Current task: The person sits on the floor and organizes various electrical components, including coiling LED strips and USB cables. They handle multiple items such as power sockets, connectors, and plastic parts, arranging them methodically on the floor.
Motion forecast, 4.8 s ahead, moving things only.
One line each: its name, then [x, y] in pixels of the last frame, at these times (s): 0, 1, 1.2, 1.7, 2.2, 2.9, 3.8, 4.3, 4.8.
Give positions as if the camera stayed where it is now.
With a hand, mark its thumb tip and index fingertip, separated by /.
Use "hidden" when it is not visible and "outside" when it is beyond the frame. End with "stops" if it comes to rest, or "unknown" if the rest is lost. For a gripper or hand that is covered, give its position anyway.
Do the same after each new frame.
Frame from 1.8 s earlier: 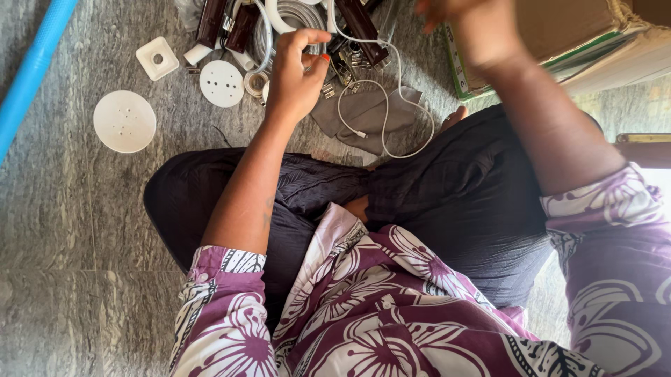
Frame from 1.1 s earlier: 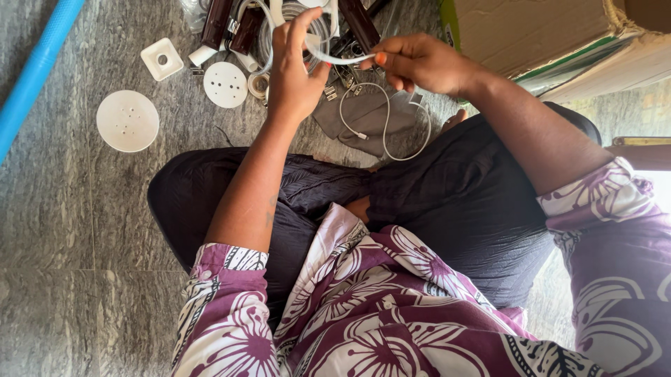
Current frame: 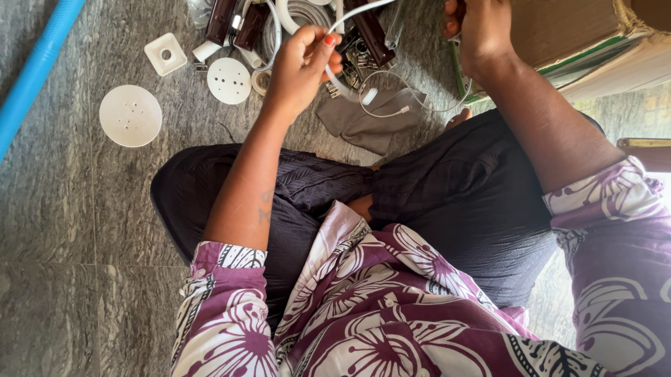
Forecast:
white USB cable: [372, 6] [368, 15] [372, 12] [356, 37] [345, 51] [370, 59] [380, 57] [369, 38] [367, 53]
left hand: [333, 40]/[339, 45] [346, 55]/[356, 59] [352, 59]/[361, 56] [350, 45]/[361, 39] [347, 41]/[348, 13] [365, 69]/[380, 60] [353, 59]/[364, 60] [353, 52]/[365, 57] [368, 74]/[382, 41]
right hand: outside/[457, 0] [392, 22]/[385, 28] [404, 11]/[395, 21] [384, 58]/[372, 47] [363, 95]/[348, 76] [389, 43]/[388, 36] [404, 33]/[401, 22] [387, 36]/[402, 42] [380, 64]/[382, 62]

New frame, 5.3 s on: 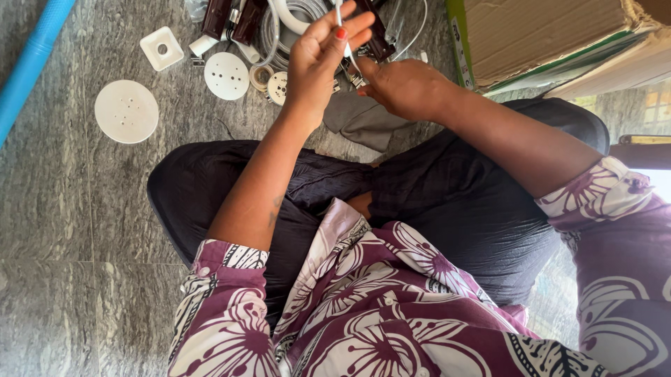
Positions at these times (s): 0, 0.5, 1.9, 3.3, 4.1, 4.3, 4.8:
white USB cable: [346, 44] [351, 44] [344, 42] [338, 33] [377, 61] [375, 56] [350, 34]
left hand: [342, 29]/[351, 5] [350, 44]/[356, 18] [340, 29]/[346, 2] [325, 20]/[345, 7] [370, 61]/[386, 57] [380, 68]/[391, 67] [345, 30]/[366, 18]
right hand: [360, 94]/[362, 67] [366, 83]/[367, 71] [385, 101]/[362, 92] [374, 86]/[352, 46] [411, 21]/[401, 19] [397, 18]/[392, 20] [371, 75]/[370, 69]

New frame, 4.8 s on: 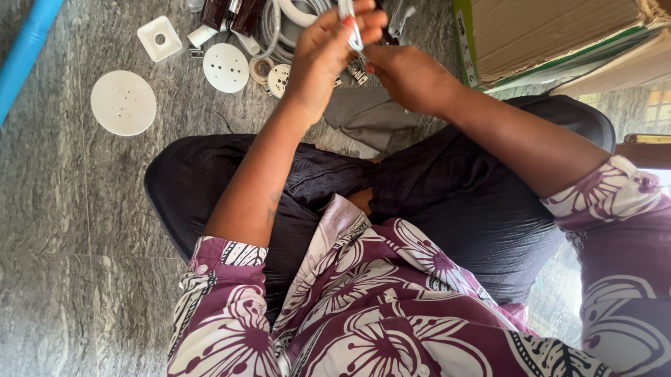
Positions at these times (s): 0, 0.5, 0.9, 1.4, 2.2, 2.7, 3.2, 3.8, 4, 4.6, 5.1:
white USB cable: [352, 26] [359, 31] [379, 59] [356, 25] [373, 52] [356, 20] [378, 60] [356, 32] [360, 31] [371, 20] [365, 46]
left hand: [347, 21]/[369, 10] [345, 34]/[365, 30] [363, 55]/[382, 73] [314, 24]/[371, 0] [344, 44]/[392, 53] [347, 34]/[366, 30] [359, 45]/[393, 74] [331, 21]/[343, 32] [339, 24]/[365, 32] [365, 22]/[383, 19] [355, 30]/[356, 17]
right hand: [372, 68]/[372, 63] [385, 57]/[381, 47] [410, 19]/[410, 20] [368, 68]/[370, 72] [398, 29]/[397, 30] [395, 50]/[380, 52] unknown

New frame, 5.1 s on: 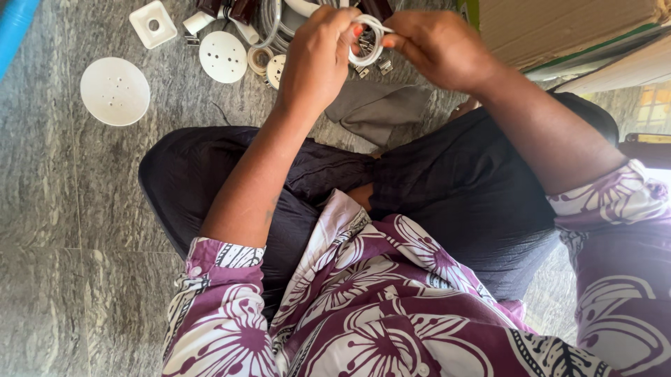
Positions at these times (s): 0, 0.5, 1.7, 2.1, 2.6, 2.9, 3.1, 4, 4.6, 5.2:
white USB cable: [366, 40] [364, 32] [372, 37] [375, 33] [370, 37] [378, 36] [379, 28] [377, 19] stops
left hand: [356, 23]/[357, 10] [355, 18]/[354, 4] [358, 25]/[357, 17] [364, 27]/[361, 17] [360, 27]/[355, 19] [369, 27]/[362, 13] [367, 25]/[368, 15] [364, 18]/[369, 9] [369, 24]/[373, 17] [363, 25]/[367, 14]
right hand: [384, 39]/[390, 34] [393, 11]/[384, 17] [374, 61]/[371, 32] [380, 41]/[379, 27] [398, 9]/[390, 16] unknown

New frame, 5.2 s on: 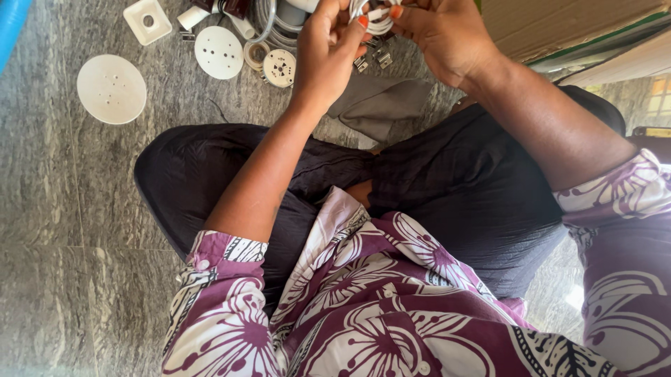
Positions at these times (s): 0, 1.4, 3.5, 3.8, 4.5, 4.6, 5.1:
white LED strip: [270, 16] [270, 16] [270, 16] [270, 16] [270, 16] [270, 16] [339, 22]
curved white plastic tube: [300, 3] [300, 3] outside outside outside stops
left hand: [362, 19]/[365, 8] [366, 25]/[366, 14] [310, 15]/outside [304, 12]/outside [322, 78]/[309, 58] [327, 85]/[313, 61] [315, 86]/[313, 71]
right hand: [394, 6]/outside [393, 9]/[388, 11] unknown

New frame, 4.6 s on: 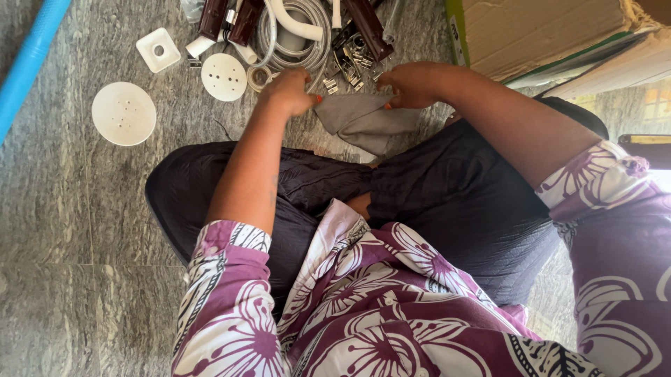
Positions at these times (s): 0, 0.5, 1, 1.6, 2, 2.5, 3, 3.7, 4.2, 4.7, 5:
white LED strip: [326, 47] [327, 46] [324, 48] [359, 43] [302, 0] outside [355, 11] [334, 49] [355, 70] [369, 47] [367, 25]
left hand: [320, 103]/[307, 80] [309, 103]/[308, 89] [316, 103]/[312, 94] [358, 88]/[358, 94] [241, 11]/[266, 22] [84, 16]/[122, 41] [263, 8]/outside [347, 48]/outside [364, 69]/[365, 24] [382, 74]/[384, 38] [367, 53]/[381, 51]
right hand: [386, 110]/[381, 88] [386, 109]/[381, 88] [385, 109]/[381, 89] [360, 68]/[347, 7] [370, 55]/[383, 45] [438, 18]/[429, 13] [392, 50]/outside [365, 70]/[367, 34] [378, 74]/[362, 65] [415, 25]/[407, 12] [426, 1]/outside

